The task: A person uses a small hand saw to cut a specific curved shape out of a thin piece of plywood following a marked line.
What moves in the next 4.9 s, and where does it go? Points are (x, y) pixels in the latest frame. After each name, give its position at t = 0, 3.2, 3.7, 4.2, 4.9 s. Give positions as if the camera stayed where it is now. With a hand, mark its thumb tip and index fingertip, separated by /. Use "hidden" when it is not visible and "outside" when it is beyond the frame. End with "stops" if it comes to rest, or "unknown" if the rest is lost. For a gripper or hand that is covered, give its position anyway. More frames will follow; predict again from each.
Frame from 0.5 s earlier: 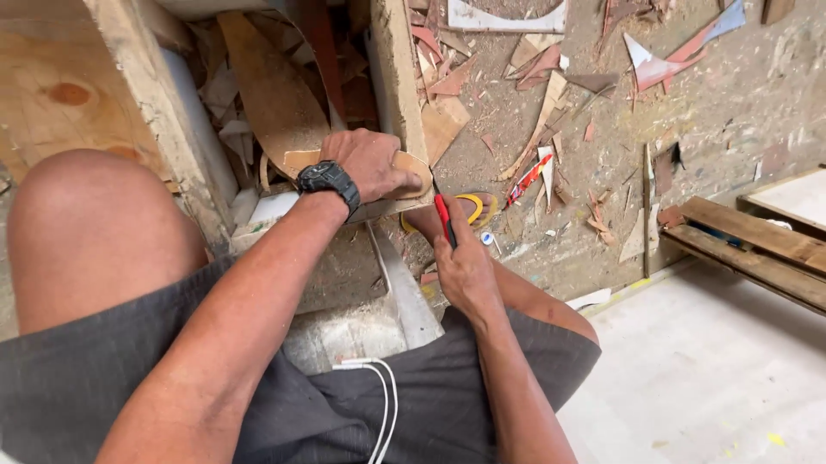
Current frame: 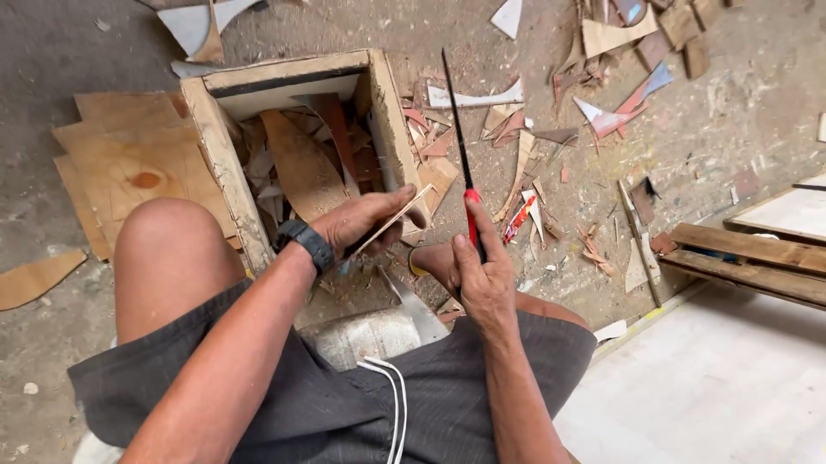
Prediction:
red-handled hand saw: (470, 188) hidden hidden hidden (624, 279)
teardrop plywood cutout with a pink side: (392, 220) outside outside outside outside
left hand: (413, 185)/(420, 226) outside/(262, 457) outside outside/(260, 441) outside/(9, 380)

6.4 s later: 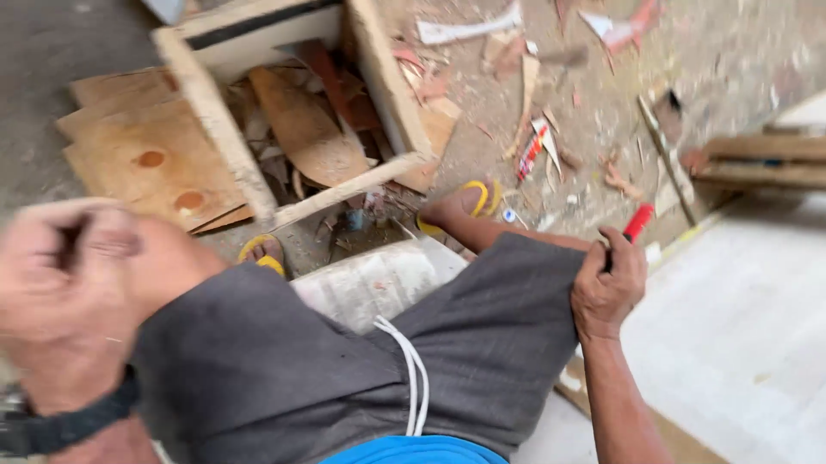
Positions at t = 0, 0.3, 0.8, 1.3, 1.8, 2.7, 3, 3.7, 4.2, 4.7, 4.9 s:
red-handled hand saw: (647, 209) (628, 173) (657, 176) (688, 179) (692, 179) (658, 186) (657, 178) (670, 179) (535, 121) (450, 117) (446, 131)
plywood strip with a pencil outline: (431, 142) (431, 142) (431, 142) (426, 131) (481, 126) (364, 169) (395, 142) (411, 150) (395, 153) (394, 171) (386, 170)
left hand: (127, 218)/(128, 218) (441, 203)/(425, 192) (414, 182)/(386, 182) (428, 152)/(413, 161) (455, 144)/(440, 140) (333, 65)/(310, 73) (401, 45)/(391, 41) (399, 75)/(364, 71) (397, 81)/(379, 80) (403, 93)/(386, 97) (406, 97)/(386, 99)
right hand: (605, 247)/(601, 232) (590, 206)/(592, 194) unknown

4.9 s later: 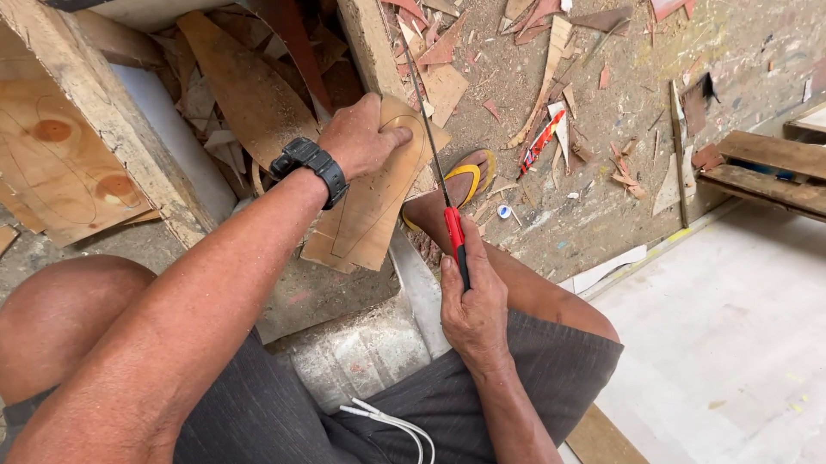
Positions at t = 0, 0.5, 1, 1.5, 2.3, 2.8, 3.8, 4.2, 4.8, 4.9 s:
red-handled hand saw: (449, 208) (456, 216) (453, 216) (459, 229) (446, 194) (447, 190) (432, 156) (423, 127) (427, 130) (419, 135)
left hand: (407, 132)/(384, 124) (406, 130)/(385, 129) (405, 134)/(383, 134) (408, 130)/(376, 135) (408, 133)/(385, 137) stops
right hand: (450, 256)/(467, 210) (460, 266)/(474, 221) (457, 267)/(469, 221) (465, 277)/(477, 230) (449, 243)/(461, 195) (448, 242)/(458, 197) (432, 204)/(442, 160) (426, 183)/(434, 142) (427, 176)/(436, 138) (421, 178)/(431, 135)

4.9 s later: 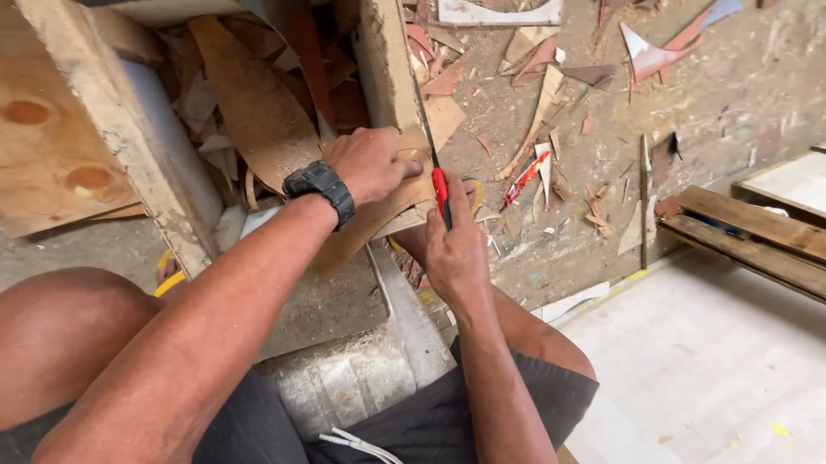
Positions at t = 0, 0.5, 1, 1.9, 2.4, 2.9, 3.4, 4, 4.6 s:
red-handled hand saw: (436, 168) (460, 224) (445, 186) (450, 181) (452, 227) (448, 190) (452, 182) (455, 237) (447, 189)
left hand: (423, 165)/(395, 165) (420, 168)/(396, 169) (421, 165)/(399, 167) (426, 179)/(396, 163) (426, 183)/(394, 168) (423, 186)/(399, 170) (434, 180)/(402, 164) (435, 188)/(404, 169) (429, 168)/(402, 149)
right hand: (435, 210)/(446, 168) (454, 275)/(471, 227) (445, 238)/(454, 191) (445, 232)/(458, 187) (452, 270)/(466, 222) (449, 241)/(459, 191) (447, 244)/(455, 197) (446, 270)/(460, 220) (440, 240)/(453, 191)

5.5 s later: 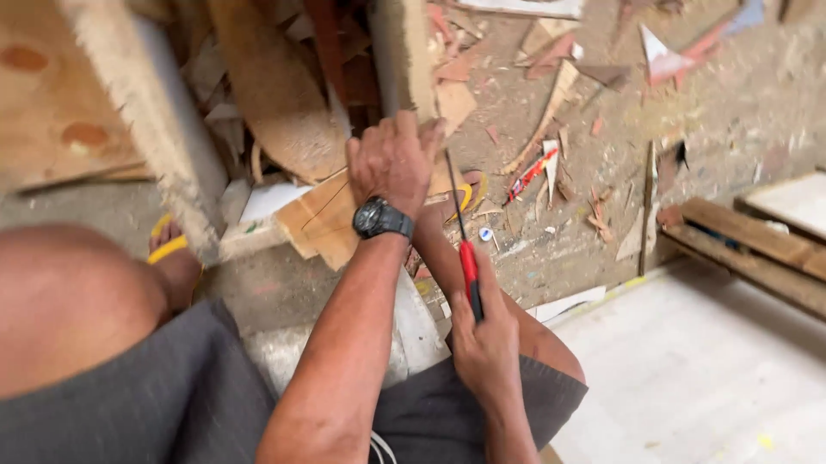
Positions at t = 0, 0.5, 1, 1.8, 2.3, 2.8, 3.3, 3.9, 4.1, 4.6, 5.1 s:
red-handled hand saw: (465, 241) (449, 174) (466, 248) (471, 271) (457, 177) (460, 233) (453, 166) (438, 250) (468, 249) (458, 207) (457, 197)
right hand: (457, 291)/(475, 247) (445, 210)/(460, 166) (460, 307)/(477, 255) (462, 317)/(481, 263) (450, 233)/(464, 181) (453, 277)/(472, 229) (447, 216)/(461, 172) (425, 304)/(455, 254) (455, 307)/(478, 259) (448, 256)/(470, 207) (447, 244)/(467, 198)

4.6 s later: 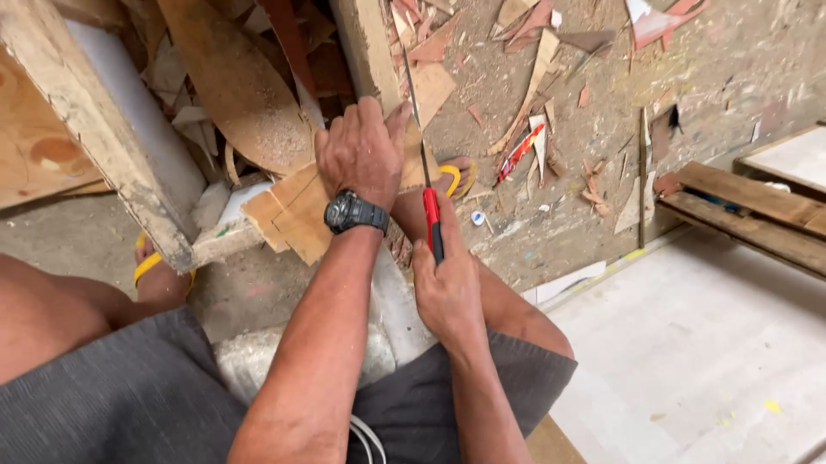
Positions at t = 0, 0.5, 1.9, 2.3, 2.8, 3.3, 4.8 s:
red-handled hand saw: (429, 188) (428, 178) (422, 168) (425, 205) (423, 182) (431, 190) (430, 214)
left hand: (418, 114)/(379, 130) (417, 113)/(380, 129) (419, 120)/(374, 130) (412, 112)/(371, 131) (418, 110)/(372, 129) (421, 105)/(376, 123) (397, 106)/(373, 133)
right hand: (421, 240)/(442, 187) (420, 227)/(439, 179) (417, 219)/(433, 170) (417, 262)/(434, 204) (411, 227)/(434, 173) (422, 266)/(438, 213) (425, 277)/(438, 232)

